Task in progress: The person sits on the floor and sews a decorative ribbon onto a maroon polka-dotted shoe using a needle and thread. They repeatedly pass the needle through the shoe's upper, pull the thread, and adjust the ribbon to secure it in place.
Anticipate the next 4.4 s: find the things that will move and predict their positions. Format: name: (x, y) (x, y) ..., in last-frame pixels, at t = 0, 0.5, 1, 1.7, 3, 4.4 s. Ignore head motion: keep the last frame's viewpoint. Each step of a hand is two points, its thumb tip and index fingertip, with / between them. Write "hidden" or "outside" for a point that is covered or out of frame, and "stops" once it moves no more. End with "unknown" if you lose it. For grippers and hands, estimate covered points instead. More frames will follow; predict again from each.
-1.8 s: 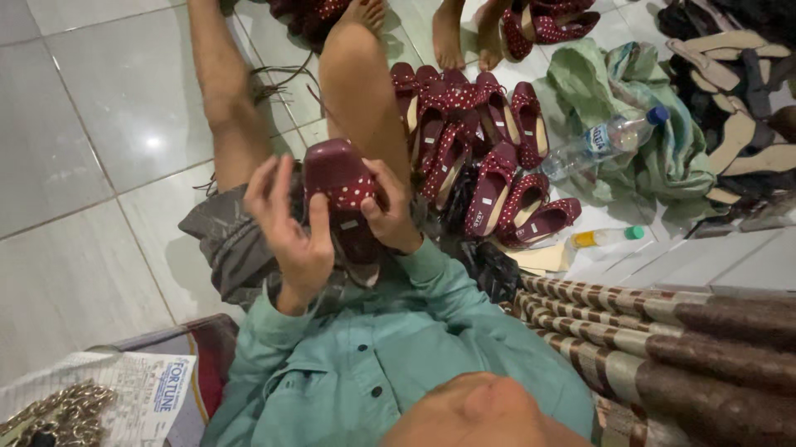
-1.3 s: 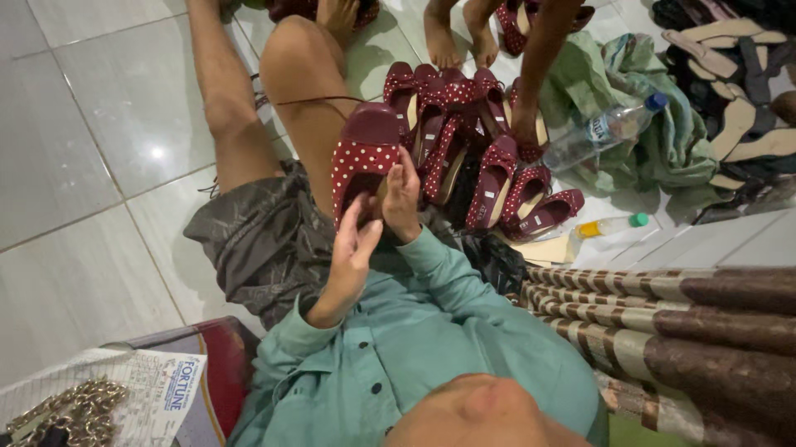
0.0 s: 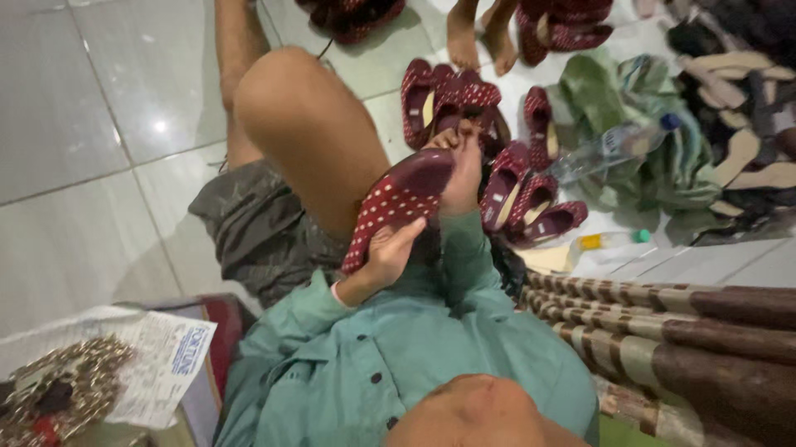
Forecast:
maroon polka-dot shoe: (392, 205) (337, 183) (333, 184) (336, 185) (346, 188) (345, 187)
thin maroon ribbon: hidden (479, 157) (422, 180) (381, 199) hidden hidden
left hand: (412, 230)/(419, 216) (361, 193)/(364, 203) (365, 198)/(367, 191) (367, 196)/(372, 192) (367, 202)/(369, 195) (366, 203)/(364, 186)
right hand: (480, 129)/(466, 131) (477, 162)/(459, 166) (400, 181)/(392, 165) (371, 206)/(372, 196) (501, 145)/(468, 122) (506, 141)/(507, 140)

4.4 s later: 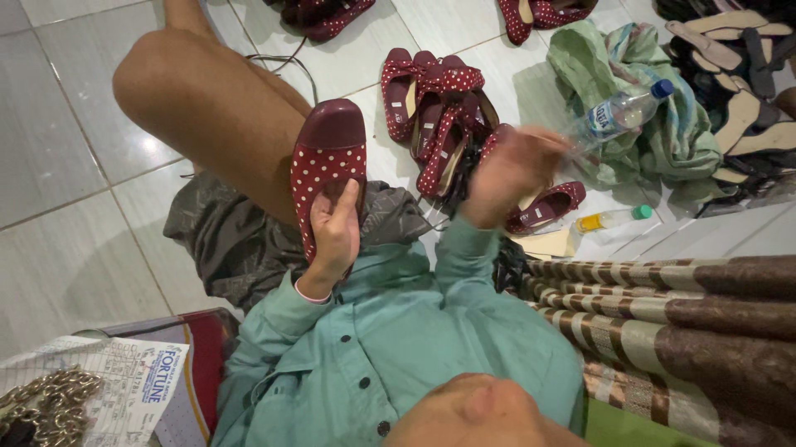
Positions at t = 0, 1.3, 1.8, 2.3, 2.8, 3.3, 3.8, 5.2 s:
thin maroon ribbon: hidden (422, 161) (397, 164) (391, 147) (370, 135) (376, 146) (367, 145) (365, 126)
left hand: (350, 187)/(346, 169) (355, 178)/(354, 167) (362, 179)/(363, 169) (363, 181)/(369, 170) (359, 181)/(361, 169) (359, 181)/(362, 170) (356, 174)/(358, 163) (352, 185)/(353, 176)
right hand: (492, 114)/(493, 113) (381, 156)/(392, 148) (357, 165)/(360, 159) (355, 167)/(357, 159) (356, 164)/(358, 156) (358, 165)/(355, 153) (352, 165)/(352, 151) (363, 146)/(366, 143)

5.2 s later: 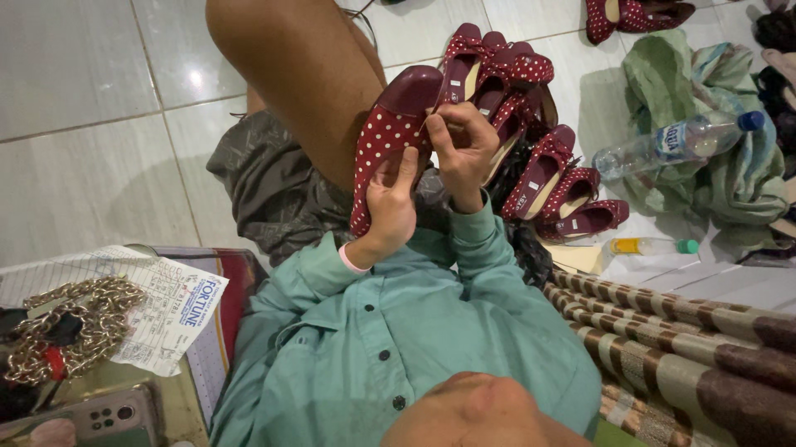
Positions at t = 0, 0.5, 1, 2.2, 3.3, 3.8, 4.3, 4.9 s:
maroon polka-dot shoe: (392, 137) (392, 135) (390, 134) (388, 131) (385, 160) (387, 166) (387, 170) (390, 174)
thin maroon ribbon: (440, 97) (441, 93) (439, 81) (441, 77) (417, 67) (408, 69) (423, 58) (469, 76)
left hand: (410, 155)/(412, 147) (413, 154)/(416, 137) (409, 150)/(419, 139) (390, 145)/(418, 139) (390, 149)/(408, 130) (406, 154)/(414, 137) (401, 148)/(411, 139) (394, 162)/(407, 159)
right hand: (433, 118)/(437, 115) (436, 116)/(436, 115) (430, 115)/(433, 114) (424, 136)/(432, 129) (408, 150)/(421, 145) (428, 126)/(420, 116) (449, 76)/(414, 59) (472, 73)/(454, 55)

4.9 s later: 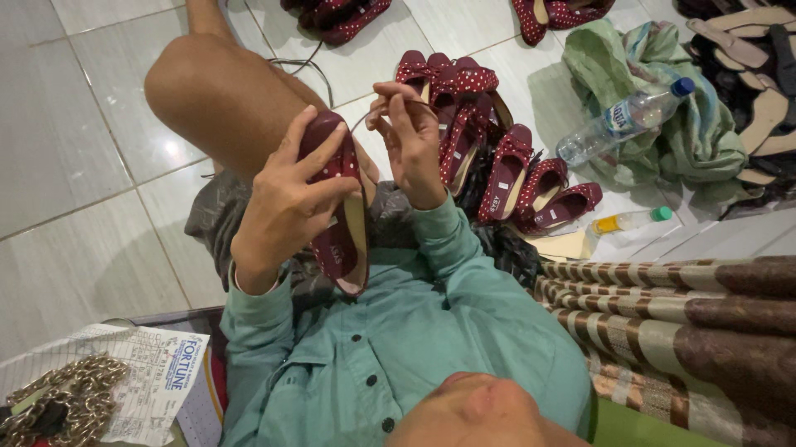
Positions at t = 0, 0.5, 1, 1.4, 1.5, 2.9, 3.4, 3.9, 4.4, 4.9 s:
thin maroon ribbon: (396, 103) (427, 98) (445, 93) (446, 92) (445, 93) (442, 128) (429, 154) (349, 106) (352, 137) (370, 113)
left hand: (342, 194)/(351, 188) (346, 189)/(359, 180) (339, 185)/(359, 175) (350, 181)/(358, 175) (346, 180)/(358, 173) (346, 182)/(356, 176) (344, 188)/(352, 178) (349, 180)/(352, 171) (340, 173)/(345, 164) (333, 182)/(338, 173)
right hand: (397, 100)/(378, 88) (419, 98)/(413, 71) (436, 97)/(436, 74) (438, 100)/(437, 79) (438, 101)/(438, 79) (483, 111)/(471, 106) (498, 134)/(482, 124) (419, 154)/(414, 134) (382, 156)/(366, 144) (384, 116)/(362, 113)

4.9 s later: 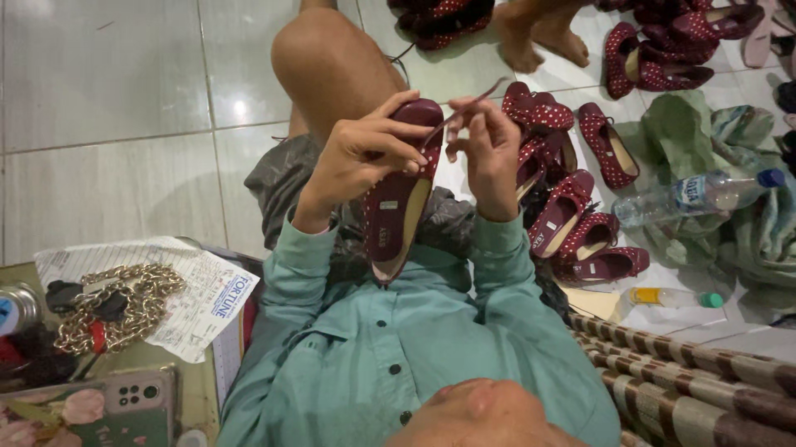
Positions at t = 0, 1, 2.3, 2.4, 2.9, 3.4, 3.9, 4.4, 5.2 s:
thin maroon ribbon: (463, 109) (491, 104) (474, 178) (491, 187) (477, 221) (482, 193) (490, 153) (511, 151) (486, 107)
left hand: (411, 165)/(420, 156) (416, 152)/(424, 146) (428, 153)/(432, 140) (431, 157)/(434, 144) (429, 166)/(440, 156) (411, 161)/(425, 152) (408, 144)/(410, 132) (405, 150)/(408, 133) (413, 151)/(414, 136)
right hand: (476, 115)/(454, 107) (515, 93)/(503, 86) (525, 221)/(526, 182) (522, 234)/(525, 187) (513, 262)/(500, 239) (510, 227)/(512, 220) (527, 202)/(516, 198) (568, 173)/(552, 169) (567, 112)/(556, 93)

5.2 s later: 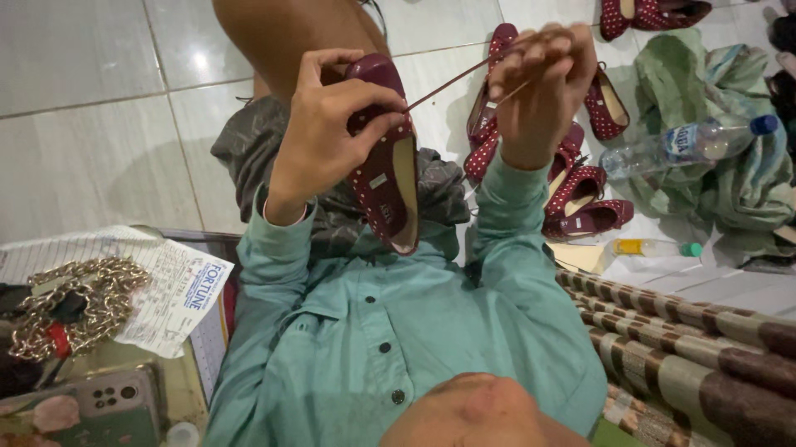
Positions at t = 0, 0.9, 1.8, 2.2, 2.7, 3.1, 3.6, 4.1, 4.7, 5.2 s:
thin maroon ribbon: (479, 66) (451, 140) (436, 108) (441, 134) (438, 179) (431, 183) (425, 141) (444, 122) (470, 131) (466, 153)
left hand: (397, 121)/(398, 103) (393, 121)/(396, 107) (395, 121)/(398, 101) (393, 126)/(392, 102) (396, 126)/(400, 109) (392, 126)/(398, 114) (392, 121)/(390, 95) (381, 115)/(379, 93) (383, 109)/(382, 86) (382, 105)/(373, 78)
right hand: (569, 69)/(558, 47) (387, 161)/(383, 164) (390, 139)/(410, 128) (407, 134)/(408, 98) (397, 133)/(406, 109) (395, 137)/(403, 109) (438, 144)/(445, 140) (509, 126)/(491, 138) (424, 123)/(410, 118) (444, 148)/(434, 152)

